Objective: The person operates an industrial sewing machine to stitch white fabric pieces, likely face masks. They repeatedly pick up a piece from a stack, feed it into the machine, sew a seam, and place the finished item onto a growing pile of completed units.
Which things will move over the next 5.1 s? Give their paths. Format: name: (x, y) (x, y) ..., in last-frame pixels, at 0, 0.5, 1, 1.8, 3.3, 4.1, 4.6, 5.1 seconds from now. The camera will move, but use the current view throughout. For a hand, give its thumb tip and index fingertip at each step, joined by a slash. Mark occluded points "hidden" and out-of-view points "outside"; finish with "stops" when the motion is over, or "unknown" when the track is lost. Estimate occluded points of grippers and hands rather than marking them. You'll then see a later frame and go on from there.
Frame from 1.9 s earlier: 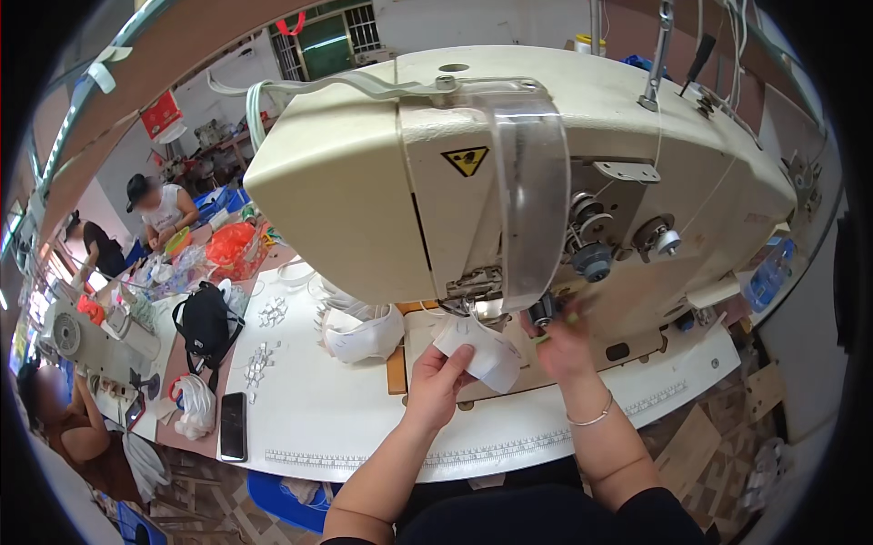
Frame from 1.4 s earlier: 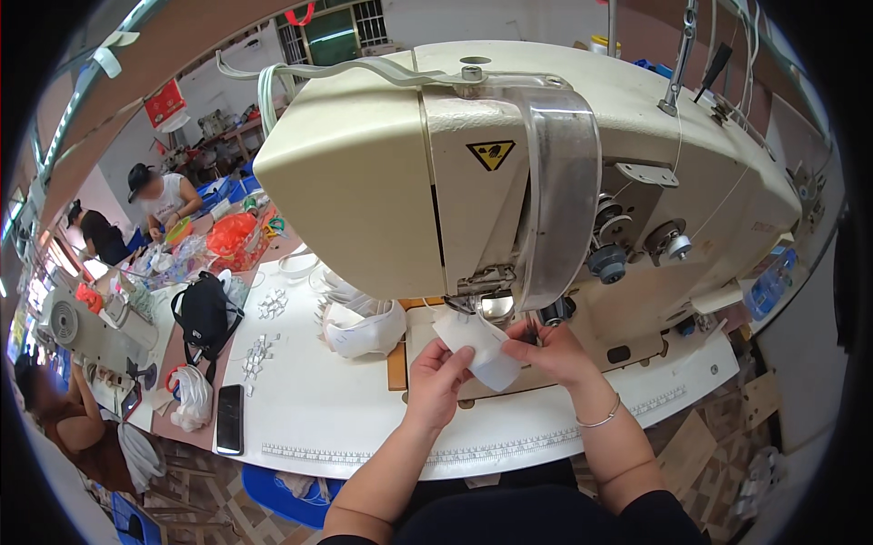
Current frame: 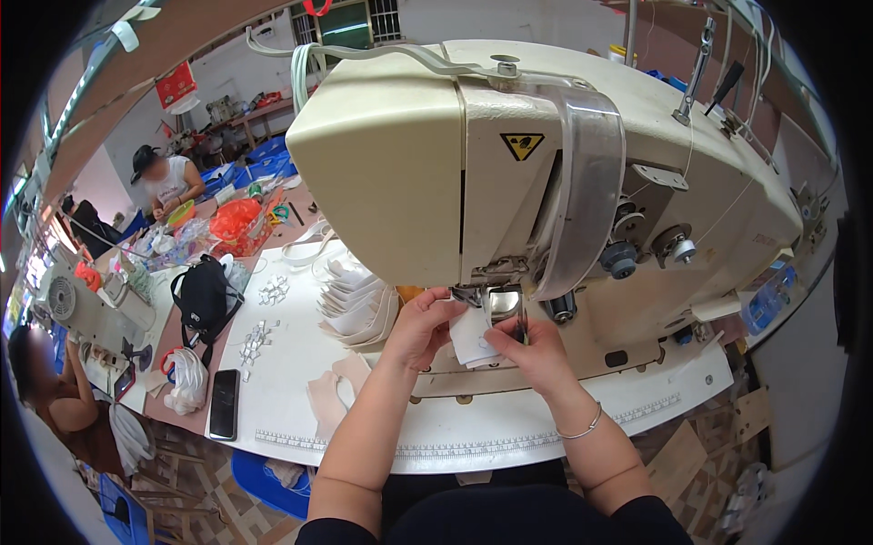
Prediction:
green-handled thread snips: (522, 328) (525, 338) (522, 332) (546, 322) (507, 354) (509, 354) (516, 357) (517, 348)
white fabric piece: (473, 337) (468, 326) (464, 316) (461, 307) (459, 301) (439, 304) (444, 319) (462, 324)
left hand: (457, 304)/(454, 291) (472, 339)/(473, 337) (476, 326)/(476, 330) (469, 307)/(468, 314) (452, 287)/(455, 291) (452, 308)/(454, 313) (440, 327)/(447, 327) (461, 354)/(477, 337)
right hand: (491, 339)/(492, 341) (495, 338)/(495, 342) (490, 331)/(490, 339) (535, 318)/(544, 309) (507, 337)/(495, 317) (503, 345)/(497, 317) (502, 343)/(505, 326) (493, 335)/(487, 344)

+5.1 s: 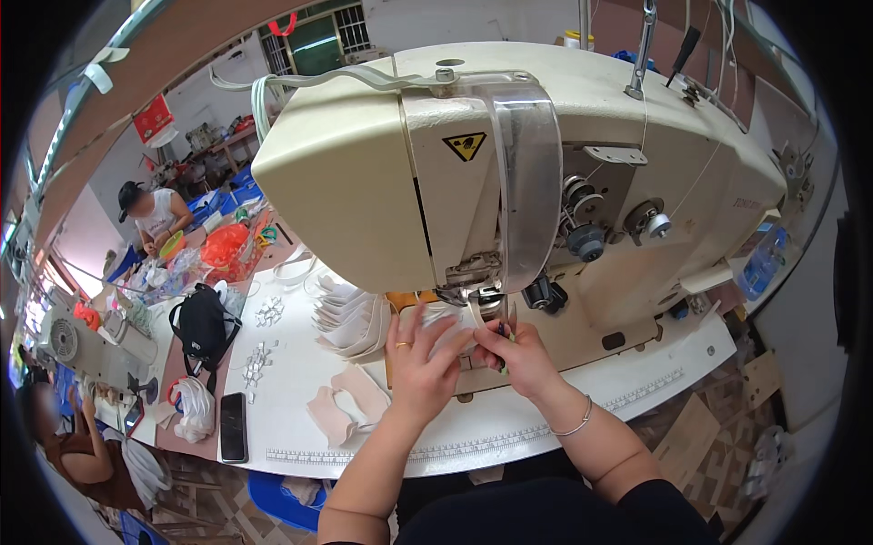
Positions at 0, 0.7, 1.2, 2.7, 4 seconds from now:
green-handled thread snips: (506, 341) (507, 356) (507, 364) (482, 374) (506, 351)
white fabric piece: (449, 324) (435, 307) (431, 306) hidden hidden
white fabric piece: (364, 388) (364, 388) (364, 388) (418, 410) (449, 319)
left hand: (452, 353)/(464, 335) (434, 313)/(441, 305) (434, 318)/(428, 304) (438, 413)/(438, 397) (447, 348)/(463, 336)
right hand: (481, 331)/(476, 340) (487, 336)/(477, 343) (483, 347)/(473, 354) (464, 394)/(458, 384) (483, 336)/(484, 340)

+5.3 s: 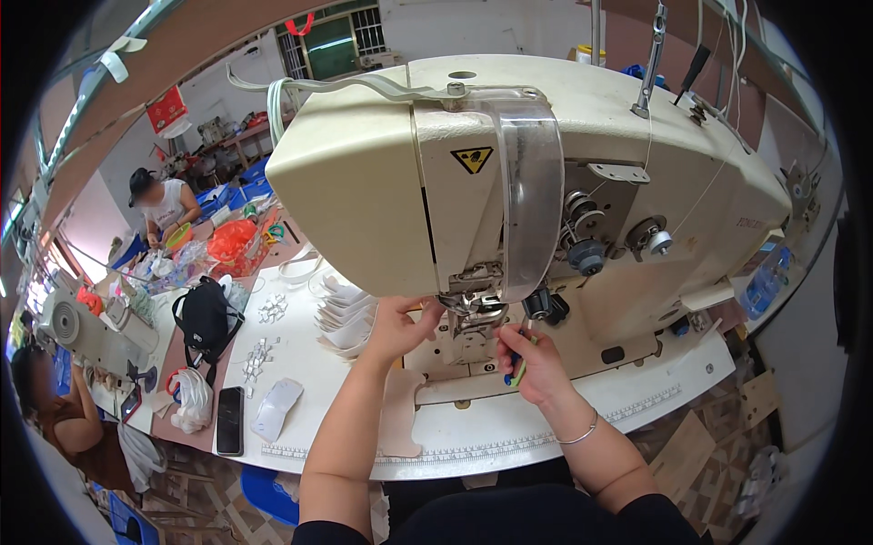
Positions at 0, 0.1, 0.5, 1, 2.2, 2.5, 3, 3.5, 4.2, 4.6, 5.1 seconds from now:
green-handled thread snips: (520, 360) (521, 358) (523, 343) (517, 334) hidden hidden hidden (519, 344) (520, 334) (520, 331) (510, 337)
white fabric piece: (428, 315) (426, 313) (439, 317) (430, 348) (473, 348) (479, 351) (481, 354) (471, 354) (472, 349) (469, 343) (467, 341)
left hand: (439, 313)/(441, 300) (436, 293)/(438, 281) (444, 278)/(444, 264) (442, 304)/(448, 296) (449, 318)/(450, 316) (454, 314)/(454, 312) (455, 313)/(456, 312) (458, 356)/(458, 335) (454, 344)/(452, 333) (469, 347)/(450, 323) (455, 328)/(445, 305)
right hand: (508, 330)/(501, 334) (517, 319)/(513, 322) (524, 302)/(526, 302) (498, 327)/(499, 312) (762, 274)/(758, 266) (798, 223)/(786, 222) (789, 238)/(774, 246) (498, 354)/(499, 351) (495, 348)/(501, 347) (492, 341)/(498, 346) (482, 346)/(489, 350)

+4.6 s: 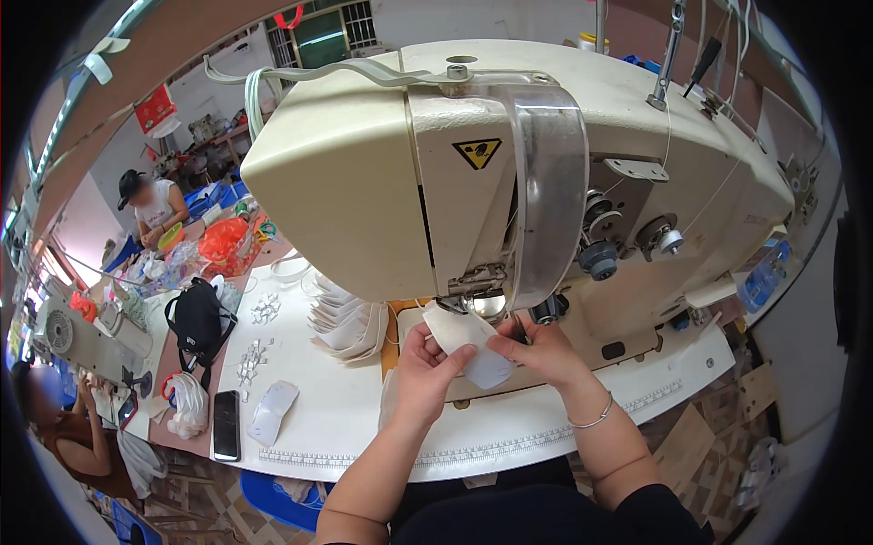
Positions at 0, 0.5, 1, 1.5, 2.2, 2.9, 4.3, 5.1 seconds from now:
green-handled thread snips: (521, 330) (510, 336) (508, 338) (515, 337) (514, 331) (517, 356) (508, 357) (490, 339)
white fabric piece: (468, 343) (467, 340) (463, 341) (460, 330) (454, 318) (449, 315) (429, 320) (445, 333)
left hand: (469, 347)/(449, 323) (454, 327)/(442, 303) (454, 319)/(445, 302) (462, 351)/(461, 348) (456, 322)/(453, 317) (455, 318)/(447, 307) (441, 324)/(437, 310) (434, 356)/(448, 335)
right hand: (492, 341)/(498, 345) (482, 347)/(489, 349) (478, 349)/(481, 349) (482, 348)/(484, 349) (488, 335)/(488, 338) (512, 331)/(510, 317) (504, 349)/(491, 325) (469, 341)/(469, 351)

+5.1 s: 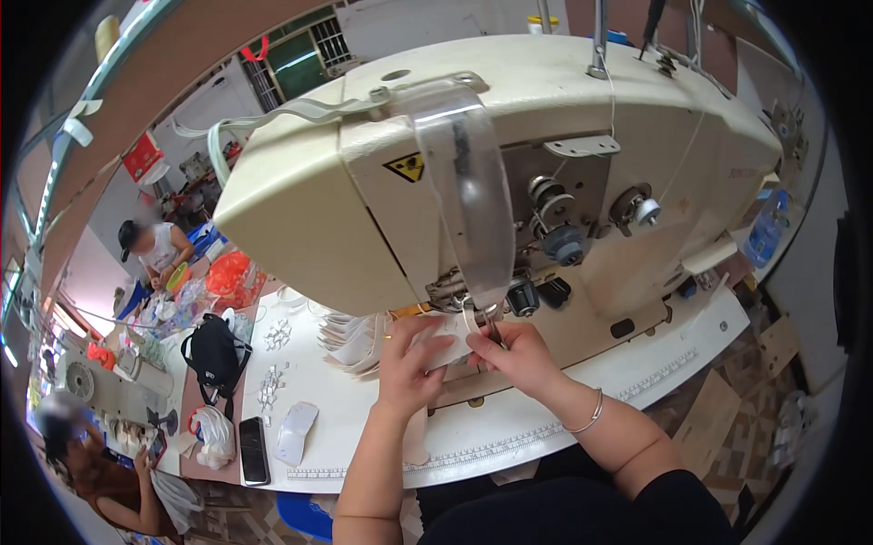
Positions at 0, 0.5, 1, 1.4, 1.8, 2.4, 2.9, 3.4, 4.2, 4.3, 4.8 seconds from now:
green-handled thread snips: (492, 335) (505, 349) (523, 357) (517, 367) (468, 384) (484, 370) (508, 369) (510, 351) stops
white fabric piece: (447, 335) (451, 333) (433, 309) (425, 311) (359, 329) (344, 308) hidden hidden hidden hidden hidden
white fabric piece: (416, 436) (416, 436) (416, 436) (416, 436) (376, 430) (408, 429) (434, 397) (441, 349) (425, 335) (424, 334) (414, 324)
left hand: (440, 359)/(450, 337) (445, 356)/(465, 344) (429, 310)/(441, 306) (435, 317)/(429, 303) (366, 361)/(345, 335) (427, 384)/(449, 376) (398, 393)/(418, 396) (450, 326)/(452, 324) (458, 357)/(470, 346) (453, 352)/(468, 342) (443, 335)/(460, 328)
right hand: (471, 340)/(474, 349) (481, 333)/(480, 341) (500, 336)/(492, 342) (495, 344)/(489, 351) (462, 389)/(460, 378) (464, 376)/(457, 362) (485, 377)/(492, 377) (479, 334)/(485, 340) (487, 341)/(488, 347) (485, 337)/(484, 344) (496, 341)/(488, 321)

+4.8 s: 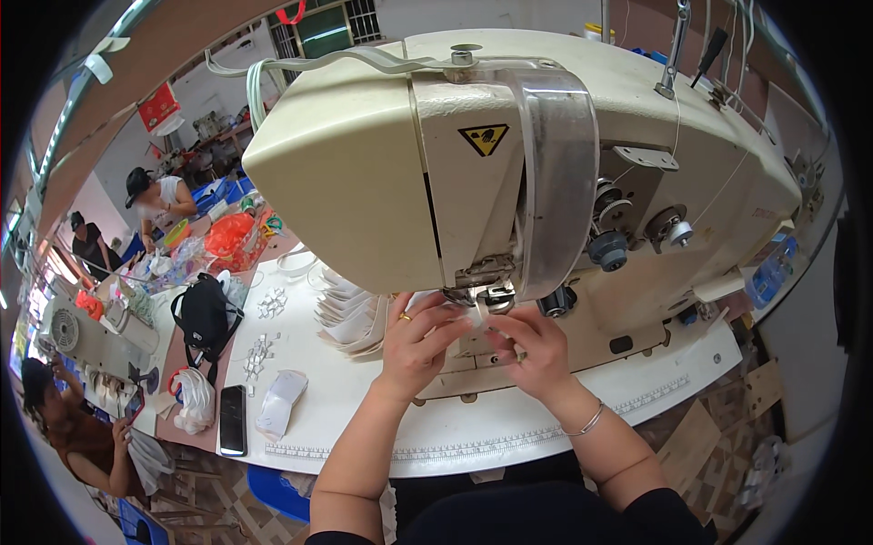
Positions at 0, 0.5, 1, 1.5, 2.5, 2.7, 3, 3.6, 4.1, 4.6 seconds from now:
green-handled thread snips: (516, 350) (507, 347) (505, 350) (505, 351) (531, 331) (531, 332) (528, 332) (533, 332) (528, 324) (524, 328)
white fabric piece: (443, 309) (449, 302) (449, 302) (447, 304) (449, 349) (451, 349) (455, 349) (459, 346) (485, 348) (476, 343)
left hand: (446, 326)/(466, 321) (442, 306)/(455, 303) (443, 304)/(449, 300) (438, 306)/(447, 304) (442, 299)/(444, 292) (446, 300)/(447, 290) (448, 304)/(443, 290) (449, 305)/(444, 289) (462, 331)/(460, 320) (462, 324)/(453, 309)
right hand: (499, 339)/(495, 317) (501, 331)/(485, 309) (499, 337)/(486, 310) (497, 336)/(485, 311) (529, 295)/(535, 294) (530, 291)/(534, 293) (527, 288)/(528, 293) (534, 288)/(533, 291) (508, 339)/(509, 338) (496, 338)/(503, 340)

